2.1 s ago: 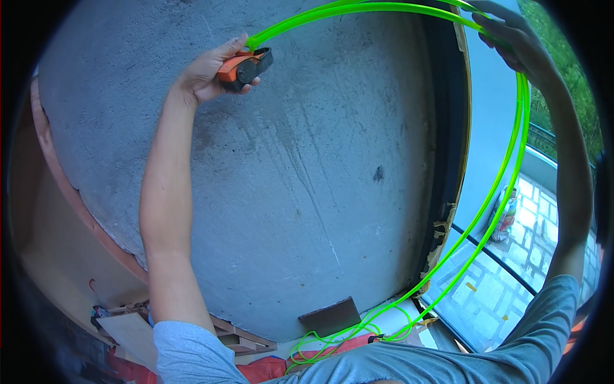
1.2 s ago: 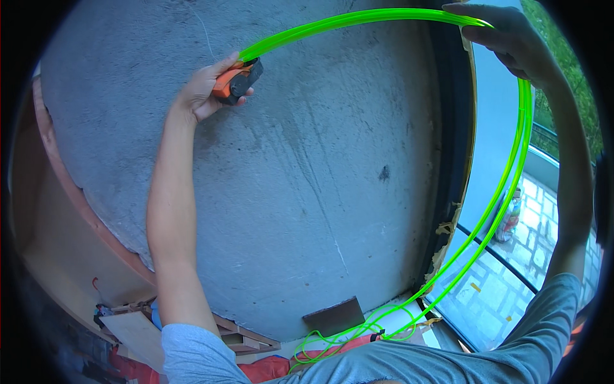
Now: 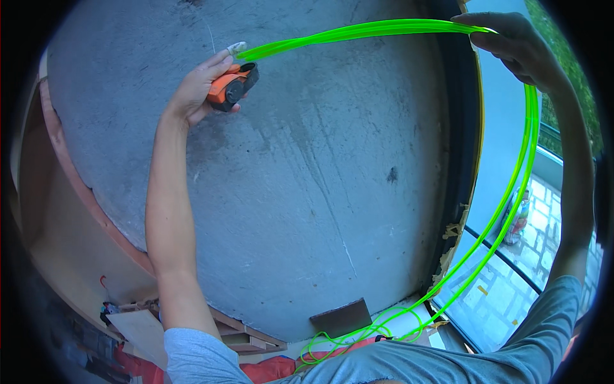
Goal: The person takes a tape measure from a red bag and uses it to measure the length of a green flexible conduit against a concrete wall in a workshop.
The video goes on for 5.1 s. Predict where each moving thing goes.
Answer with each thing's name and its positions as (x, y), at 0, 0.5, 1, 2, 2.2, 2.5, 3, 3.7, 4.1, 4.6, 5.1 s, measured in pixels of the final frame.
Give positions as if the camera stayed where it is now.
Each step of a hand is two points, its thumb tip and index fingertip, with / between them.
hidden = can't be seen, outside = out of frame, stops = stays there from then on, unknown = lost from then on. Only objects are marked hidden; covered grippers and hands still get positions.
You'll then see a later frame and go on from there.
orange and black tape measure: (232, 87) (231, 84) (228, 88) (230, 94) (231, 96) (233, 97) (232, 96) (231, 98) (226, 98) (214, 106) (213, 108)
green flexible conduit: (432, 26) (430, 15) (423, 0) (421, 87) (416, 103) (406, 144) (377, 211) (438, 143) (478, 105) (495, 100) (485, 85)
left hand: (230, 59)/(237, 52) (230, 53)/(242, 51) (228, 62)/(240, 58) (235, 67)/(245, 67) (237, 69)/(247, 69) (240, 70)/(249, 72) (241, 70)/(249, 73) (238, 73)/(245, 70) (232, 74)/(243, 66) (216, 81)/(226, 73) (216, 80)/(225, 74)
right hand: (485, 42)/(466, 32) (471, 14)/(454, 5) (470, 24)/outside (452, 116)/(437, 88) (442, 137)/(432, 105) (425, 180)/(416, 151) (387, 260)/(389, 250) (479, 205)/(478, 197) (512, 158)/(505, 160) (515, 135)/(508, 131) (515, 127)/(511, 108)

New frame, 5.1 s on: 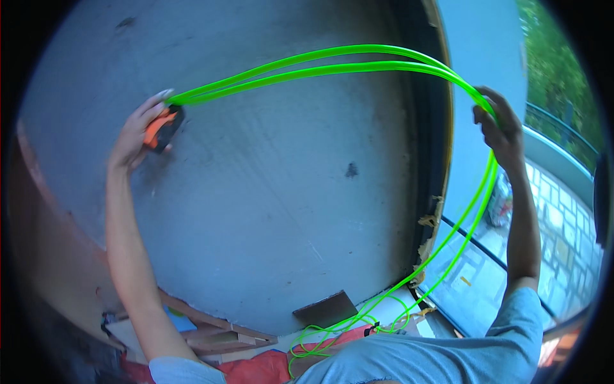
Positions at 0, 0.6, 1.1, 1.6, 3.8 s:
green flexible conduit: (432, 66) (444, 95) (437, 90) (410, 62) (501, 57)
right hand: (480, 110)/(476, 89) (487, 107)/(472, 94) (489, 105)/(477, 80) (491, 77)/(480, 70) outside

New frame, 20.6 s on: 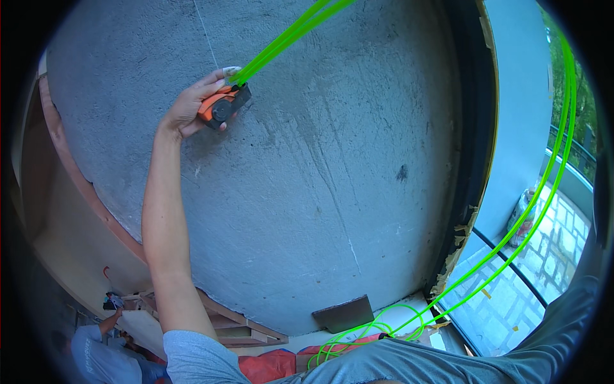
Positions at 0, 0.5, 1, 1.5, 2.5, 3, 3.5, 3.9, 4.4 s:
orange and black tape measure: (224, 106) (220, 106) (224, 103) (223, 104) (223, 180) (306, 310) (327, 336) (334, 346) (333, 359)
green flexible conduit: hidden (564, 65) (506, 24) (482, 135) (391, 185) (370, 237) (349, 294) stops
left hand: (222, 83)/(236, 73) (220, 82)/(235, 73) (224, 80)/(236, 71) (221, 80)/(231, 68) (216, 158)/(210, 133) (296, 300)/(282, 283) (320, 330)/(305, 316) (329, 341)/(315, 329) (332, 355)/(321, 340)

